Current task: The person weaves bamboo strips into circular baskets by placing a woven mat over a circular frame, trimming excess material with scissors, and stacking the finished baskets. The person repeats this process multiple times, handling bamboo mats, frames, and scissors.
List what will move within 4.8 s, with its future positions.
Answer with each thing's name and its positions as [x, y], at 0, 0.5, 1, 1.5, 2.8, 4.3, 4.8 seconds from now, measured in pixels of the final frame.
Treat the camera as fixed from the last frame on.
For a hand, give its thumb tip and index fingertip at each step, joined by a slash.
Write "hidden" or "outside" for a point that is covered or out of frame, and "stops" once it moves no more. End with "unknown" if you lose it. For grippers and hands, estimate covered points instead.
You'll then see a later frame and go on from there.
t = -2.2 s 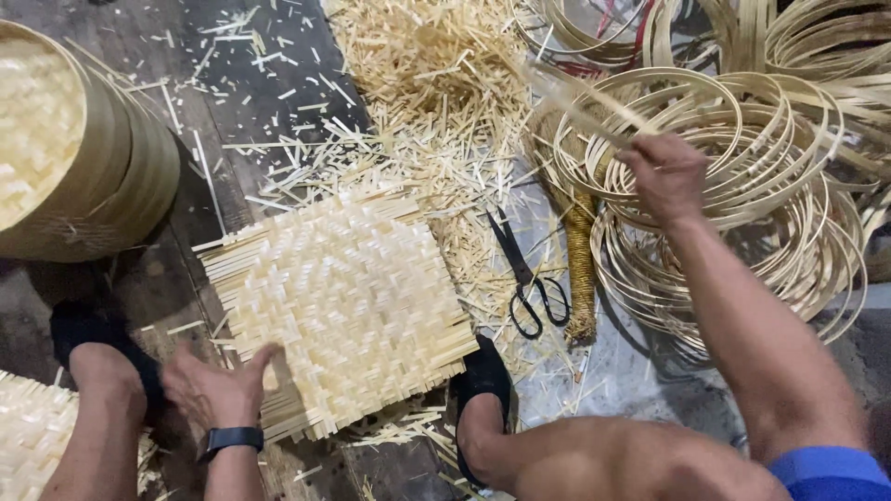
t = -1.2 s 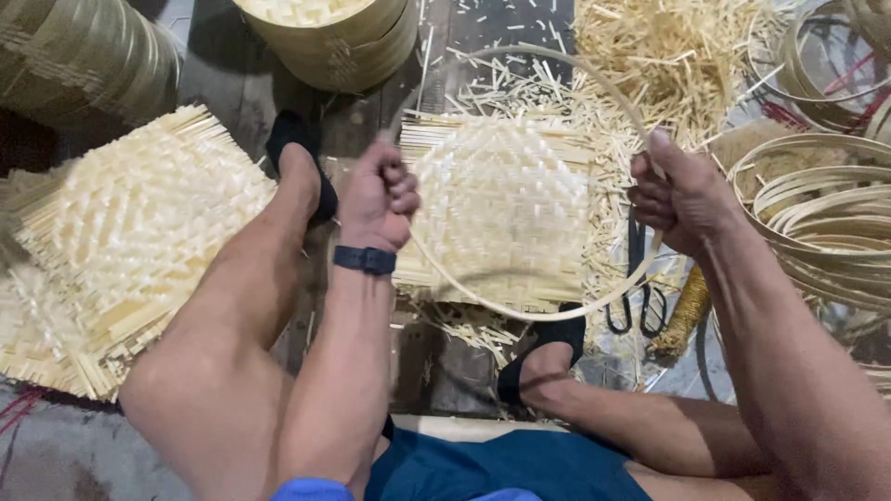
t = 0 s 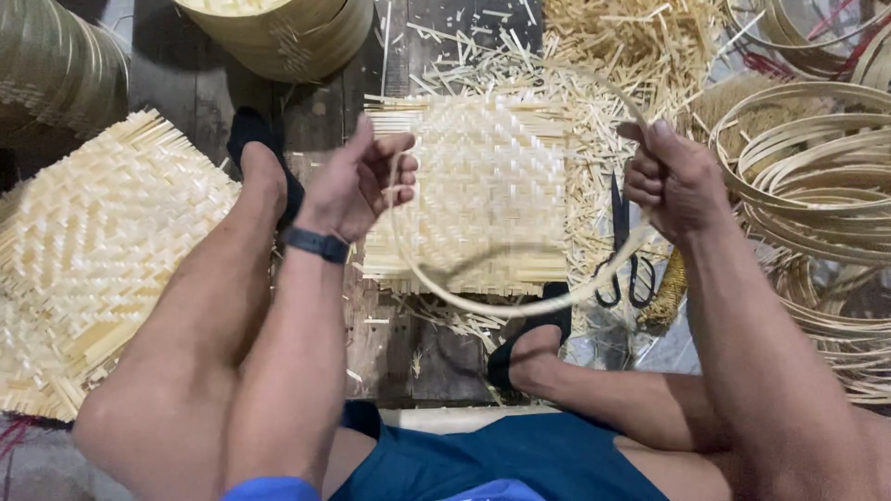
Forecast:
bamboo hoop: [522, 188] [490, 166] [468, 201] [478, 199] [493, 200] [449, 190] [460, 224]
woven bamboo mat: [471, 192] [471, 192] [471, 192] [471, 192] [488, 184] [449, 190] [460, 224]
left hand: [376, 128]/[409, 160] [358, 168]/[377, 185] [377, 205]/[373, 190] [388, 203]/[383, 191] [467, 125]/[462, 105] [327, 166]/[323, 182] [365, 188]/[375, 203]
right hand: [652, 126]/[617, 137] [610, 139]/[588, 144] [546, 188]/[551, 170] [557, 195]/[565, 189] [434, 287]/[438, 235] [636, 120]/[639, 118] [551, 201]/[532, 217]

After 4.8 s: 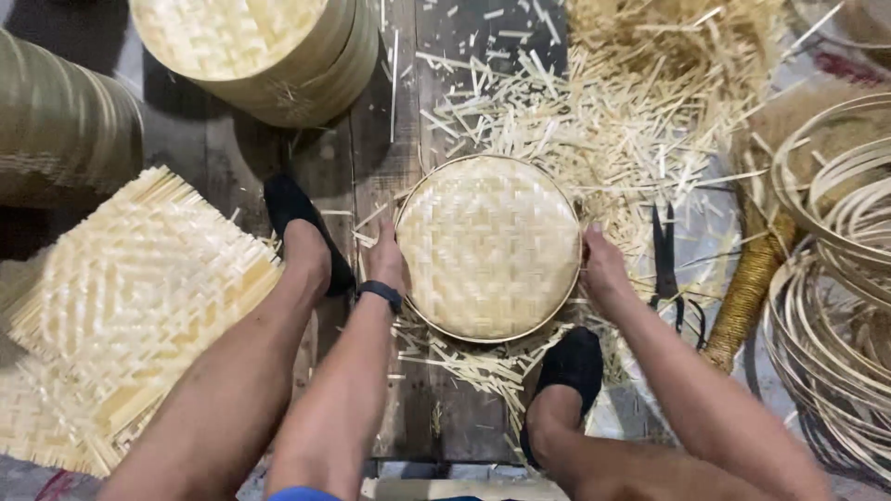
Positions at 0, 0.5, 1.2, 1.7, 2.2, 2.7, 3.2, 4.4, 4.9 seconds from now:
bamboo hoop: [487, 248] [519, 237] [502, 255] [508, 265] [501, 256] [508, 256] [516, 257] [503, 262] [495, 269]
woven bamboo mat: [487, 248] [508, 259] [493, 269] [499, 276] [492, 267] [499, 265] hidden hidden hidden
round wooden mold: hidden [519, 237] [502, 254] [509, 264] [502, 256] [509, 256] [516, 257] [503, 262] [495, 269]
black scissors: [665, 283] [665, 283] [655, 278] [647, 311] [604, 256] [601, 220] [581, 208] [609, 225] [598, 226]
left hand: [387, 215]/[399, 226] [394, 205]/[420, 205] [501, 197]/[494, 169] [536, 229]/[473, 190] [559, 266]/[478, 211] [562, 285]/[490, 211] [551, 309]/[513, 213] [541, 318]/[531, 232] [539, 292]/[493, 248]
right hand: [588, 224]/[567, 239] [640, 208]/[611, 224] [641, 311]/[679, 293] [638, 325]/[663, 331] [619, 290]/[639, 288] [615, 238]/[648, 241] [615, 234]/[637, 219] [629, 255]/[654, 241] [632, 242]/[643, 242]

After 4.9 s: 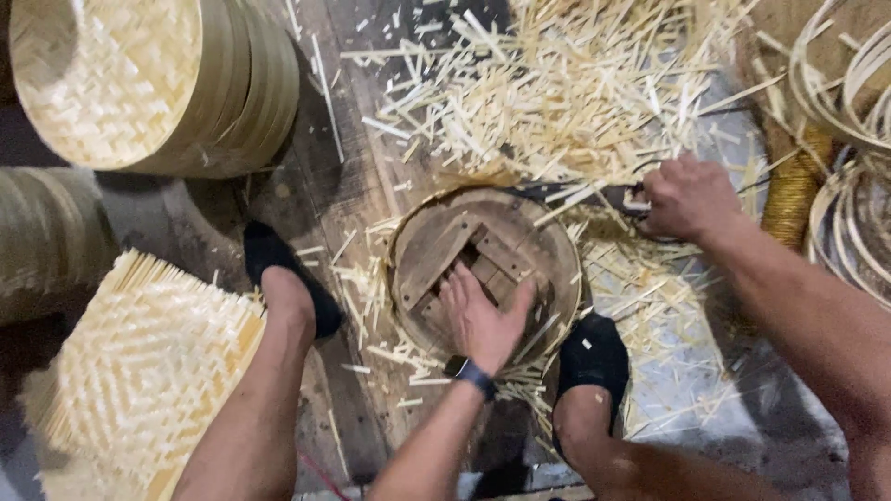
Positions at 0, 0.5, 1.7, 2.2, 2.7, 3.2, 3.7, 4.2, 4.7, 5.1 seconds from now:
bamboo hoop: [483, 278] [478, 271] [471, 284] [466, 274] [473, 277] [473, 288] [472, 279] [471, 281] [481, 275] [481, 241]
round wooden mold: [483, 278] [479, 271] [471, 284] [467, 274] [474, 277] [474, 288] [474, 281] [472, 282] [484, 273] [484, 237]
black scissors: [599, 198] [593, 192] [524, 188] [521, 188] [525, 186] [663, 155] [662, 167] stops
left hand: [535, 296]/[478, 254] [543, 289]/[478, 247] [505, 347]/[491, 275] [533, 272]/[446, 228] [531, 311]/[481, 231] [501, 272]/[484, 225] [508, 186]/[489, 183] [401, 223]/[396, 222] [391, 287]/[389, 287] [440, 317]/[437, 322]
right hand: [645, 207]/[659, 204] [635, 211]/[648, 197] [575, 187]/[599, 190] [566, 190]/[590, 186] [576, 200]/[593, 177] [657, 210]/[713, 186] [553, 271]/[562, 276] [557, 291]/[560, 287] [564, 299]/[569, 294] [571, 273]/[574, 270]

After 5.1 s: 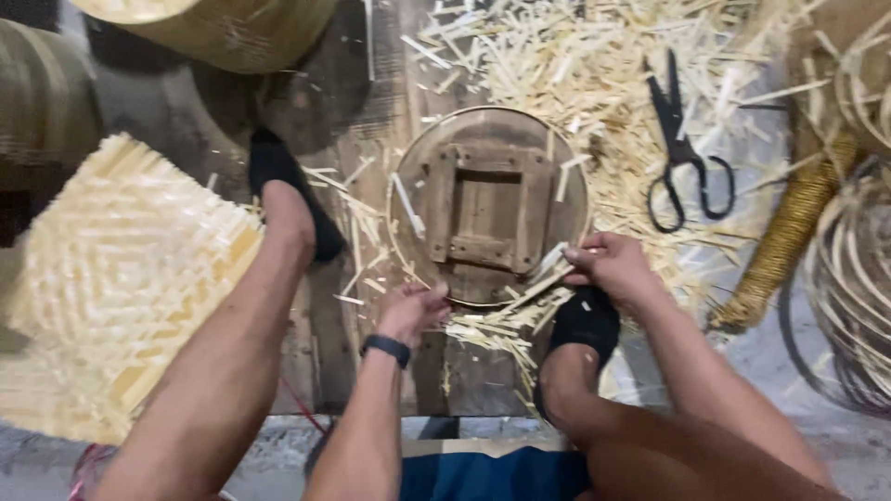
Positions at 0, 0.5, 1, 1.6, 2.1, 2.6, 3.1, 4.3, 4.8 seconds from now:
bamboo hoop: [489, 206] [488, 215] [475, 170] [421, 174] [480, 179] outside outside outside outside
woven bamboo mat: hidden hidden [463, 160] [422, 179] [482, 184] outside outside outside outside
round wooden mold: [489, 206] [488, 216] [500, 188] [543, 249] [479, 214] stops
woven bamboo mat: [125, 264] [125, 264] [125, 264] [125, 264] [125, 264] [125, 264] [125, 264] [104, 284] [24, 280]
left hand: [435, 278]/[430, 283] [409, 246]/[403, 244] [422, 205]/[405, 162] [290, 214]/[320, 201] [411, 274]/[406, 237] [275, 78]/[307, 74] outside [228, 317]/[195, 285] [28, 271]/[30, 274]
right hand: [573, 248]/[576, 247] [587, 229]/[595, 229] [582, 152]/[516, 151] [608, 243]/[576, 223] [579, 280]/[560, 276] [577, 289]/[569, 300] [578, 288]/[571, 297] [574, 275]/[577, 279] [568, 267]/[574, 276]

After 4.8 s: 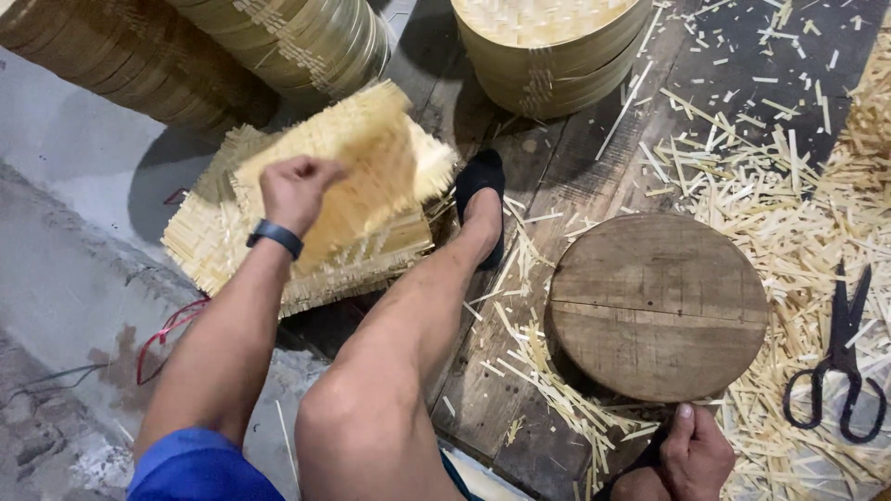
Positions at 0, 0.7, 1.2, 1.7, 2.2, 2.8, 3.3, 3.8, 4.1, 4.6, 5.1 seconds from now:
woven bamboo mat: [348, 167] [731, 351] [675, 312] [756, 363] [679, 314] [676, 329] stops
left hand: [326, 162]/[323, 165] [670, 462]/[684, 440] [554, 288]/[538, 276] [686, 420]/[687, 416] [565, 298]/[547, 282] [569, 298]/[543, 272] [523, 246]/[503, 237] outside outside [758, 356]/[757, 381] [630, 313]/[611, 380]
right hand: [685, 409]/[683, 421] [799, 418]/[817, 432] [695, 369]/[750, 343] [646, 355]/[666, 313] [674, 374]/[697, 332] outside outside outside outside [801, 393]/[840, 361] [632, 371]/[668, 379]

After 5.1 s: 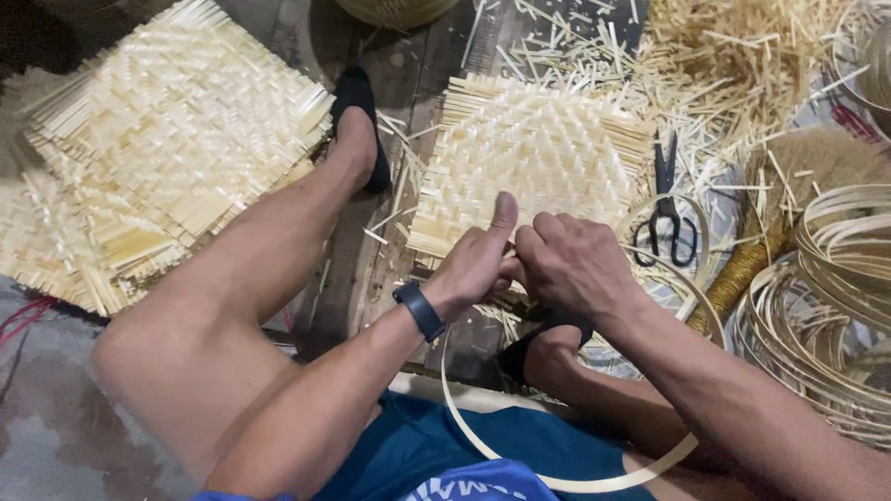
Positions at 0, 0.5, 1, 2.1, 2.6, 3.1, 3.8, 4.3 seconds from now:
bamboo hoop: [582, 369] [592, 171] [567, 199] [548, 184] [526, 199] [525, 207] [526, 207] [524, 200]
left hand: [502, 199]/[496, 270] [414, 143]/[450, 169] [434, 122]/[435, 157] [421, 150]/[430, 158] [434, 192]/[427, 181] [437, 192]/[429, 191] [442, 193]/[436, 192] [437, 189]/[430, 185]
right hand: [511, 256]/[542, 254] [787, 136]/[731, 128] [742, 169]/[707, 135] [678, 192]/[663, 199] [613, 215]/[621, 206] [609, 222]/[619, 216] stops

